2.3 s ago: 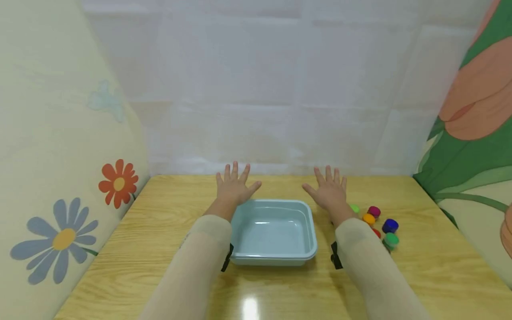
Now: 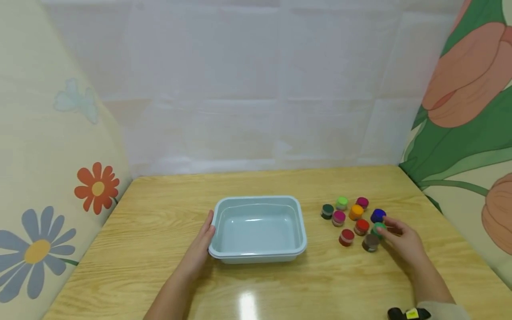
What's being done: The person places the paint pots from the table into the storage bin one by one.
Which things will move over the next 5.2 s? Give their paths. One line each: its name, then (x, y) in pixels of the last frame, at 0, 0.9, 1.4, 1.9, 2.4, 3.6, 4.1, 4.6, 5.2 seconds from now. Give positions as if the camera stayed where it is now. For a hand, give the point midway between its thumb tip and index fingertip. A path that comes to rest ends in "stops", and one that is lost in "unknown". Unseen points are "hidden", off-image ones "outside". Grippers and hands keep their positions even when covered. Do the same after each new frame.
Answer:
green paint pot: (378, 230) (384, 222) (362, 208) (321, 202) (282, 201) (236, 221) stops
right hand: (361, 220) (365, 217) (343, 203) (302, 198) (264, 199) (218, 220) (217, 221) (222, 216) (248, 202)

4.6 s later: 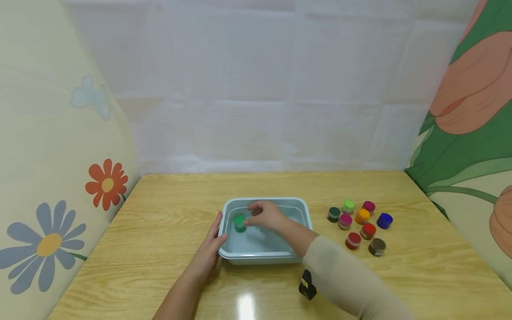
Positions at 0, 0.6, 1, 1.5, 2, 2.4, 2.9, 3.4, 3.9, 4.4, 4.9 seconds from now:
brown paint pot: (377, 247) (377, 247) (377, 247) (377, 247) (377, 247) (377, 247) (377, 247) (377, 248) (377, 247) (372, 235) (347, 221)
right hand: (230, 215) (256, 203) (280, 200) (310, 203) (337, 215) (350, 224) (357, 234) (356, 239) (357, 238) (350, 228) (326, 215)

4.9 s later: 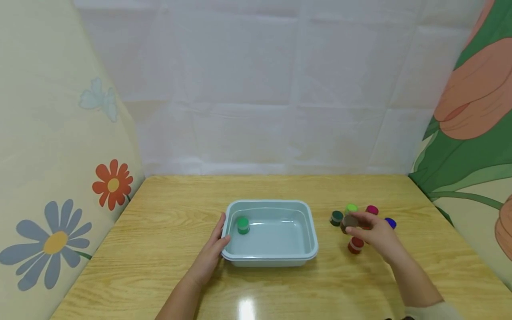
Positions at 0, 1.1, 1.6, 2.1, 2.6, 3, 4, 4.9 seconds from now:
brown paint pot: (350, 224) (284, 208) (266, 212) (260, 219) (256, 224) stops
right hand: (329, 218) (264, 204) (245, 209) (240, 217) (238, 223) (237, 222) (252, 215) (296, 207)

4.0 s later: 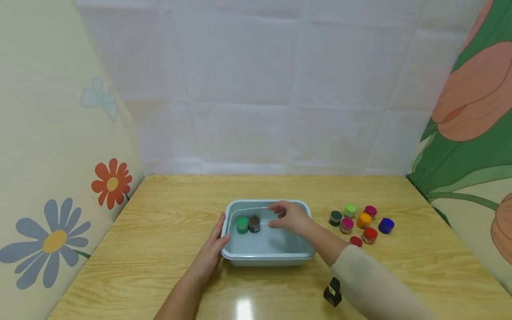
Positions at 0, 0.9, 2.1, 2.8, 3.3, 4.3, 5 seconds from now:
dark red paint pot: (355, 243) (355, 243) (355, 243) (355, 244) (355, 244) (336, 221) (306, 210)
right hand: (252, 214) (295, 206) (333, 233) (334, 237) (333, 236) (315, 216) (285, 204)

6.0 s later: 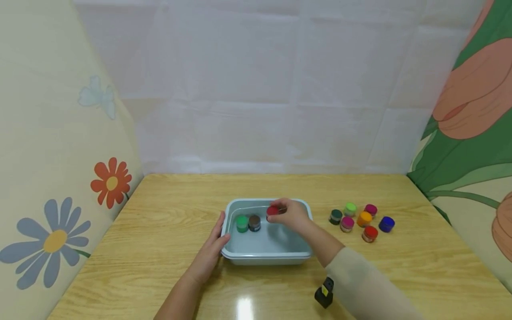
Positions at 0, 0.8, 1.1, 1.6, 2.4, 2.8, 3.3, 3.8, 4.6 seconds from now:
dark red paint pot: (273, 213) (267, 222) stops
right hand: (252, 210) (247, 219) (247, 219) (248, 214) (279, 199) (301, 199) (327, 206) (343, 216) (349, 226)

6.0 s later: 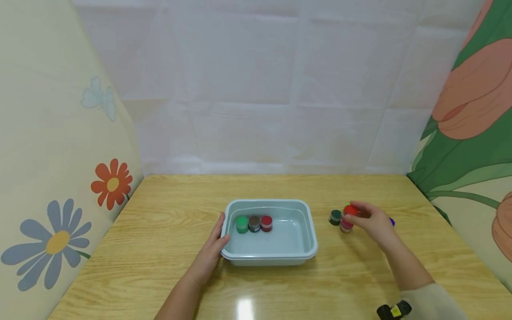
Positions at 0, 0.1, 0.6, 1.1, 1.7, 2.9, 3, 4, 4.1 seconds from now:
bright red paint pot: (350, 212) (345, 211) (318, 204) (292, 206) (279, 214) (278, 223) stops
right hand: (328, 207) (323, 205) (298, 199) (272, 202) (259, 211) (259, 220) (259, 219) (269, 202) (274, 200)

